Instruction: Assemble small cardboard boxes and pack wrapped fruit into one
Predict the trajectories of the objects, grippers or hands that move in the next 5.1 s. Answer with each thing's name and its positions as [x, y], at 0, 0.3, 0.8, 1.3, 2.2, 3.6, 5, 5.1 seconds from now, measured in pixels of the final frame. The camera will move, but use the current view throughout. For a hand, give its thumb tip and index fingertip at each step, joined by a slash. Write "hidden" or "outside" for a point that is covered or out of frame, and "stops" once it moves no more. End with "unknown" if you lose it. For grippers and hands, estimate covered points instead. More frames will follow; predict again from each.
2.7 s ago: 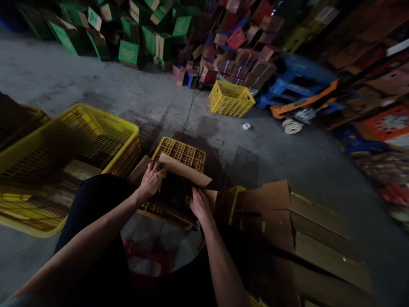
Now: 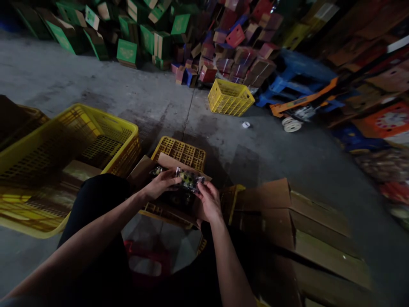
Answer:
plastic-wrapped yellow-green fruit: [188, 180] [187, 179] [188, 180] [187, 182] [185, 181] [157, 176] hidden hidden
left hand: [180, 177]/[180, 173] [180, 179]/[178, 173] [181, 181]/[180, 174] [181, 183]/[182, 171] [181, 185]/[182, 170] [150, 183]/[157, 181] [180, 176]/[176, 176] [179, 176]/[176, 176]

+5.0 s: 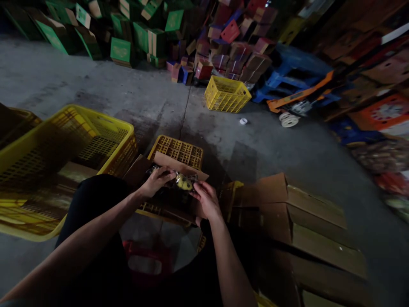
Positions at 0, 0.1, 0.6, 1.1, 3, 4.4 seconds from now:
plastic-wrapped yellow-green fruit: [184, 182] [184, 182] [184, 179] [185, 180] [184, 182] [167, 184]
left hand: [176, 174]/[173, 175] [176, 174]/[173, 174] [178, 182]/[178, 175] [177, 181]/[177, 176] [181, 189]/[184, 179] [171, 189]/[172, 184]
right hand: [195, 183]/[196, 181] [195, 183]/[196, 181] [194, 183]/[195, 180] [194, 185]/[196, 181] [197, 183]/[199, 175] [188, 196]/[183, 195]

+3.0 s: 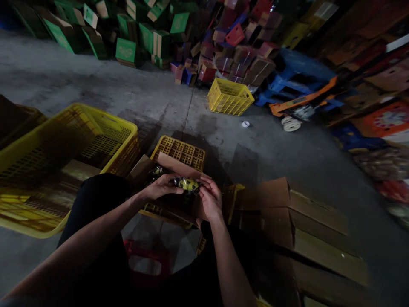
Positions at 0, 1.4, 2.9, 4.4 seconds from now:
plastic-wrapped yellow-green fruit: [187, 184] [169, 185] hidden hidden
plastic-wrapped dark-spotted yellow fruit: hidden hidden [190, 177] [185, 186]
left hand: [184, 191]/[187, 181] [173, 190]/[174, 185] [182, 183]/[181, 170] [180, 174]/[181, 178]
right hand: [200, 185]/[202, 177] [190, 198]/[184, 197] [202, 183]/[203, 185] [198, 184]/[198, 180]

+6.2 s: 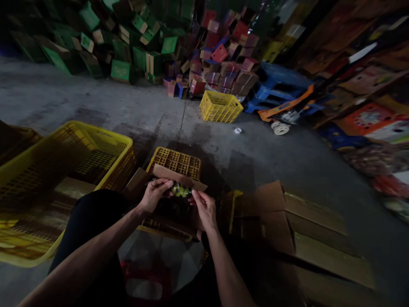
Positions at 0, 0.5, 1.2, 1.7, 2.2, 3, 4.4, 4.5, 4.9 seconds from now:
plastic-wrapped dark-spotted yellow fruit: [181, 191] [182, 191] [181, 193] [181, 192] [184, 189] [184, 192] [182, 200] stops
left hand: [174, 182]/[173, 184] [171, 179]/[171, 186] [172, 181]/[171, 184] [175, 186]/[174, 182] [176, 189]/[179, 182] [180, 195]/[180, 184] [182, 209]/[185, 188] [183, 207]/[185, 188] [181, 211]/[184, 186]
right hand: [193, 190]/[190, 195] [196, 190]/[192, 194] [197, 189]/[193, 193] [192, 194]/[194, 182] [195, 193]/[193, 191] [194, 193]/[195, 183] [197, 191]/[193, 191] [197, 191]/[194, 188] [190, 194]/[187, 190]

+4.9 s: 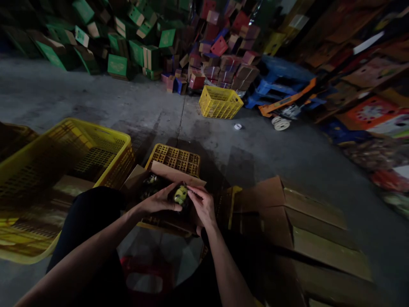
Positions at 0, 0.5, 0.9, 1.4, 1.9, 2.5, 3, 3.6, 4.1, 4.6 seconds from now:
plastic-wrapped dark-spotted yellow fruit: [181, 195] [185, 188] [184, 186] [181, 186] [182, 188] [180, 188] [181, 187] [179, 192] [171, 186] [167, 185]
left hand: [180, 207]/[183, 183] [176, 195]/[177, 181] [174, 185]/[172, 179] [172, 181]/[170, 182] [174, 185]/[174, 177] [177, 191]/[178, 182] [176, 191]/[177, 179] [174, 195]/[178, 183] [170, 181]/[168, 173] [169, 182]/[167, 173]
right hand: [189, 191]/[186, 186] [192, 192]/[197, 176] [190, 194]/[195, 179] [191, 191]/[193, 184] [194, 190]/[195, 187] [188, 194]/[189, 181] [187, 193]/[189, 181] [186, 194]/[190, 180] [186, 197]/[183, 190] [184, 208]/[175, 200]

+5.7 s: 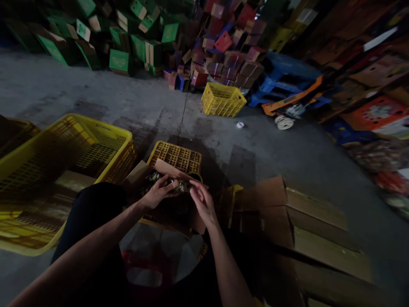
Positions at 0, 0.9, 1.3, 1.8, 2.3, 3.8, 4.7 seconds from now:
left hand: [177, 182]/[177, 179] [174, 181]/[174, 173] [174, 180]/[174, 175] [174, 183]/[175, 173] [177, 185]/[178, 174] [175, 183]/[174, 176] [178, 194]/[179, 174]

